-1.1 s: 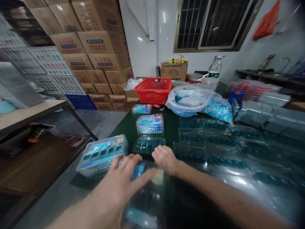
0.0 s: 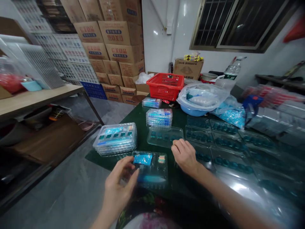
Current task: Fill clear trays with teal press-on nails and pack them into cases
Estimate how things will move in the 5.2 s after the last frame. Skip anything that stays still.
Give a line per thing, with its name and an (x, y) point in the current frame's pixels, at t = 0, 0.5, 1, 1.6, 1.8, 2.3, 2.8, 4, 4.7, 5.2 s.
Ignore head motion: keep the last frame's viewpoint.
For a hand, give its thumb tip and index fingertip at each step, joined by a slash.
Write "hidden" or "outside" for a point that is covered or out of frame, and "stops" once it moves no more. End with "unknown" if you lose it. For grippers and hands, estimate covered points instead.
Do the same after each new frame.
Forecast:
clear case with blue nail tools: (150, 169) (150, 169) (150, 169) (150, 169) (150, 169) (158, 162) (157, 164) (158, 154) (157, 143) (163, 127)
clear case with blue nail tools: (159, 115) (159, 115) (159, 115) (159, 115) (159, 115) (159, 115) (159, 115) hidden (159, 102) (162, 141)
clear tray of teal nails: (165, 137) (146, 163) (132, 162) (131, 153) (152, 158) (159, 160) (158, 162) (158, 153) (157, 142) (163, 126)
left hand: (137, 171)/(134, 158) (124, 167)/(130, 155) (127, 185)/(121, 141) (127, 165)/(132, 136) (153, 172)/(155, 145) (160, 175)/(165, 152) (161, 178)/(167, 154) unknown
right hand: (175, 147)/(175, 151) (169, 182)/(163, 181) (155, 186)/(149, 187) (159, 182)/(155, 180) (165, 180)/(161, 178) (182, 190)/(174, 184) (178, 186)/(172, 183) (174, 167)/(172, 165) (156, 153)/(154, 148) (162, 130)/(163, 128)

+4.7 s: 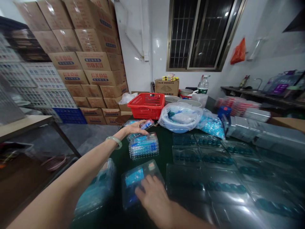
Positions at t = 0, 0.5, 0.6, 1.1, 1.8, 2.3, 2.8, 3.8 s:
clear case with blue nail tools: (142, 183) (148, 157) (147, 158) (150, 160) stops
clear case with blue nail tools: (142, 127) (143, 187) (145, 214) (148, 216) outside outside outside (142, 216)
clear tray of teal nails: (142, 181) (148, 156) (147, 158) (150, 160) stops
clear tray of teal nails: (185, 184) (185, 184) (185, 184) (185, 184) outside outside outside (141, 212)
left hand: (149, 132)/(148, 120) (141, 213)/(151, 161) outside/(151, 184) outside/(151, 201) outside/(146, 196) outside/(142, 205) outside/(138, 194) outside/(155, 191)
right hand: (142, 197)/(139, 191) (147, 162)/(148, 159) (156, 162)/(155, 157) outside outside outside (184, 225)/outside outside

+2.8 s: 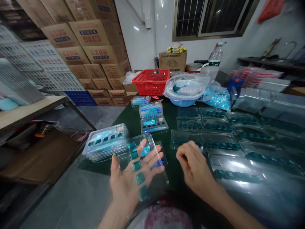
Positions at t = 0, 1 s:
clear tray of teal nails: (145, 167) (149, 156)
left hand: (119, 156)/(146, 142) (161, 176)/(160, 145)
right hand: (181, 158)/(178, 163) (192, 190)/(187, 191)

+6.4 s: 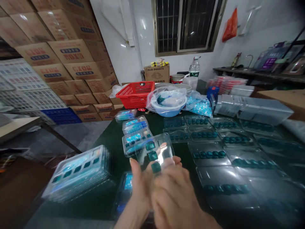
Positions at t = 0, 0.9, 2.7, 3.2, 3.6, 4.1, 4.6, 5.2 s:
clear case with blue nail tools: (135, 123) (135, 123) (135, 123) (133, 123) (131, 116) (139, 149) (162, 169) (162, 157)
stack of clear cases: (135, 127) (135, 127) (135, 127) (133, 126) (132, 119) (140, 155) (162, 176) (164, 172)

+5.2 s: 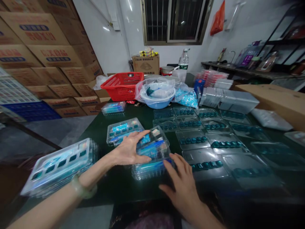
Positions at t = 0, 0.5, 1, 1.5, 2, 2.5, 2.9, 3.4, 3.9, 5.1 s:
clear case with blue nail tools: (151, 144) (112, 183) (115, 178) (90, 192) (90, 192) (113, 181) (114, 181) (108, 174) stops
clear case with blue nail tools: (152, 164) (152, 164) (152, 164) (152, 164) (152, 164) (152, 164) (152, 164) (152, 164) (155, 149) (163, 163)
clear tray of teal nails: (164, 125) (164, 125) (162, 124) (124, 135) (80, 169) (115, 179) (114, 180) (110, 173) stops
left hand: (149, 159)/(150, 131) (109, 196)/(108, 166) (119, 187)/(116, 163) (124, 151)/(108, 131) (76, 183)/(71, 150) (123, 192)/(119, 162) (126, 190)/(123, 161) (144, 172)/(143, 145) (154, 158)/(157, 133) unknown
right hand: (164, 181)/(164, 162) (167, 156)/(162, 147) (167, 129)/(167, 130) (137, 145)/(139, 150) (123, 181)/(118, 180) (153, 194)/(151, 199) (161, 171)/(156, 167) (164, 159)/(163, 162) (181, 160)/(177, 153) (166, 118)/(166, 116)

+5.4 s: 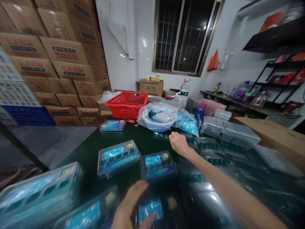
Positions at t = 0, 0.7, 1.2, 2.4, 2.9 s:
clear case with blue nail tools: (91, 213) (91, 213) (91, 213) (91, 221) outside
clear tray of teal nails: (91, 213) (91, 213) (91, 213) (91, 221) outside
clear tray of teal nails: (164, 135) outside (169, 220) hidden hidden
left hand: (151, 209)/(148, 184) outside/(111, 182) outside/(180, 199) outside/(108, 196) (166, 226)/(163, 195)
right hand: (172, 140)/(171, 141) outside outside (187, 227)/(181, 220) (166, 175)/(166, 177)

